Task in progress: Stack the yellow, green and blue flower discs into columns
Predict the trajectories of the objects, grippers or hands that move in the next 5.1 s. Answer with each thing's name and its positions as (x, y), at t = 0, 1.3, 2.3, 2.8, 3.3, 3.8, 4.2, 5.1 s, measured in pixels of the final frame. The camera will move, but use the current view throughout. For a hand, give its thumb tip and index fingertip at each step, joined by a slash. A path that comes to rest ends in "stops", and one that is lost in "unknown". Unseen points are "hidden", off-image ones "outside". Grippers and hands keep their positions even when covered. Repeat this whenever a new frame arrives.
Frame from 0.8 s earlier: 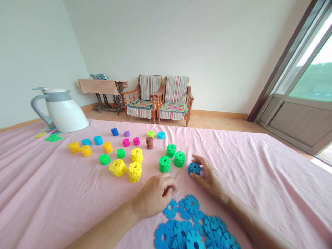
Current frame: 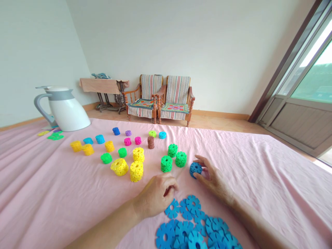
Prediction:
blue flower disc: (196, 167) (211, 179) (202, 164) (197, 166) stops
blue flower disc: (193, 204) (193, 204) (193, 204) (193, 204) (193, 204) (193, 204) (193, 204) (204, 196)
right hand: (196, 173)/(196, 157) (212, 179)/(205, 176) (199, 167)/(200, 158) (194, 170)/(194, 161) (206, 207)/(193, 196) (203, 214)/(190, 202) (202, 213)/(188, 204) (211, 206)/(194, 188)

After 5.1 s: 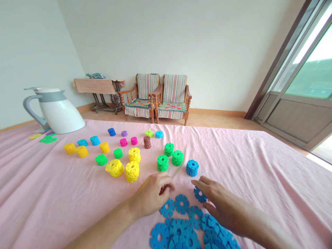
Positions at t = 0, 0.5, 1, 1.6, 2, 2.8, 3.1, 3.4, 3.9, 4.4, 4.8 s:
blue flower disc: (200, 194) (204, 178) (202, 192) (197, 157) (194, 163) stops
right hand: (207, 204)/(190, 187) (205, 184)/(195, 172) (209, 200)/(196, 189) (194, 161)/(194, 157) (191, 166)/(192, 160) (196, 216)/(182, 202) (189, 216)/(180, 201) (188, 213)/(178, 199) (192, 208)/(180, 201) (185, 214)/(179, 201) (189, 207)/(181, 195)

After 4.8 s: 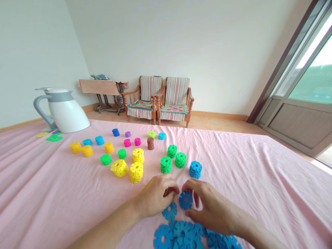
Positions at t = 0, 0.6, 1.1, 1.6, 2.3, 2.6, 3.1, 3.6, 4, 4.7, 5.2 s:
blue flower disc: (186, 200) (197, 164) (196, 165) (196, 165) (196, 165) (196, 165) (196, 165) (196, 165) hidden hidden hidden
blue flower disc: (170, 210) (170, 210) (170, 210) (170, 210) (171, 210) (167, 211) (175, 184) (180, 190) (197, 164) stops
left hand: (171, 193)/(180, 198) (172, 192)/(180, 197) (172, 193)/(179, 197) (172, 193)/(179, 197) (167, 229)/(182, 208) (168, 227)/(174, 208) (178, 188)/(179, 174) (185, 193)/(184, 174) (181, 187)/(181, 183) stops
right hand: (193, 209)/(185, 197) (195, 168)/(196, 161) (195, 169)/(196, 162) (194, 174)/(193, 159) (203, 161)/(204, 154) (205, 161)/(204, 155) (189, 186)/(184, 172) (181, 198)/(176, 184) (193, 167)/(196, 160) (194, 166)/(198, 160) (212, 230)/(202, 216)

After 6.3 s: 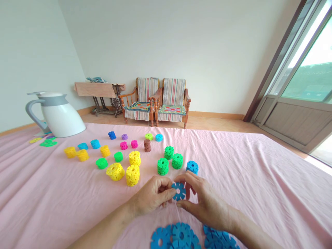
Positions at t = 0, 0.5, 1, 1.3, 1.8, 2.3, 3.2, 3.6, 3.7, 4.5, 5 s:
blue flower disc: (178, 192) (178, 186) (178, 187) (193, 162) stops
bunch of blue flower discs: (176, 237) (176, 237) (176, 237) (176, 237) (176, 237) (184, 243) (165, 203) (156, 205) stops
bunch of blue flower discs: (219, 239) (219, 239) (219, 239) (219, 239) (219, 239) (219, 239) (219, 239) (224, 243) (211, 237) (157, 197) (151, 195)
blue flower disc: hidden hidden hidden hidden hidden hidden hidden hidden hidden (204, 223) (197, 209)
left hand: (180, 189)/(172, 198) (180, 188)/(173, 196) (177, 184)/(172, 195) (177, 184)/(175, 191) (178, 186)/(175, 191) outside/(209, 237) (187, 217)/(197, 216) outside outside (165, 191)/(171, 195) (157, 181)/(160, 187)
right hand: (180, 198)/(177, 188) (180, 183)/(178, 178) (177, 194)/(175, 179) (190, 167)/(193, 159) (191, 168)/(193, 162) (206, 157)/(205, 161) (205, 161)/(202, 162) (205, 161)/(203, 162) (205, 161)/(203, 163) (202, 177)/(200, 179) (202, 217)/(194, 208)

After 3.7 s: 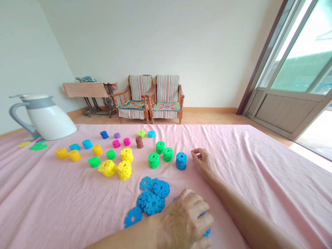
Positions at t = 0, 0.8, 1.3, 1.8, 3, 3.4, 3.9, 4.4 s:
bunch of blue flower discs: (196, 218) (147, 188) (140, 187) (143, 187) stops
blue flower disc: hidden (188, 206) (184, 195) hidden hidden hidden hidden hidden
blue flower disc: (177, 203) (177, 203) (177, 203) (174, 200) (183, 187) stops
left hand: (215, 243)/(210, 227) (153, 182)/(159, 185) (145, 174)/(149, 179) (144, 174)/(148, 179) (145, 174)/(148, 179) (146, 176)/(149, 180) (145, 201)/(155, 185) (151, 192)/(156, 180)
right hand: (194, 153)/(192, 155) (188, 167)/(187, 169) (188, 201)/(180, 195) (175, 210)/(168, 199) (186, 187)/(182, 180) (185, 194)/(179, 185) (198, 161)/(198, 164) (199, 160)/(198, 163)

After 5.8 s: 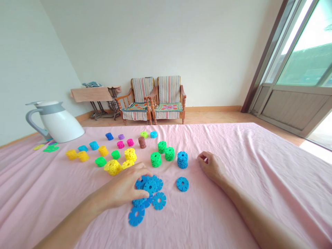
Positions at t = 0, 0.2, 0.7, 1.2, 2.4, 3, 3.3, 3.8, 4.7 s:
blue flower disc: (150, 187) (150, 188) (170, 180) (183, 182) (182, 183) hidden hidden hidden hidden
blue flower disc: hidden hidden hidden hidden (153, 184) (183, 182) (182, 182) (182, 182) hidden
blue flower disc: hidden hidden hidden hidden hidden hidden hidden (151, 183) (179, 179)
left hand: (146, 193)/(154, 180) (149, 198)/(155, 185) (169, 188)/(172, 177) (183, 190)/(186, 182) (154, 191)/(159, 181) (184, 191)/(188, 182) (184, 192)/(188, 180) (150, 187)/(156, 179) (178, 186)/(184, 175)

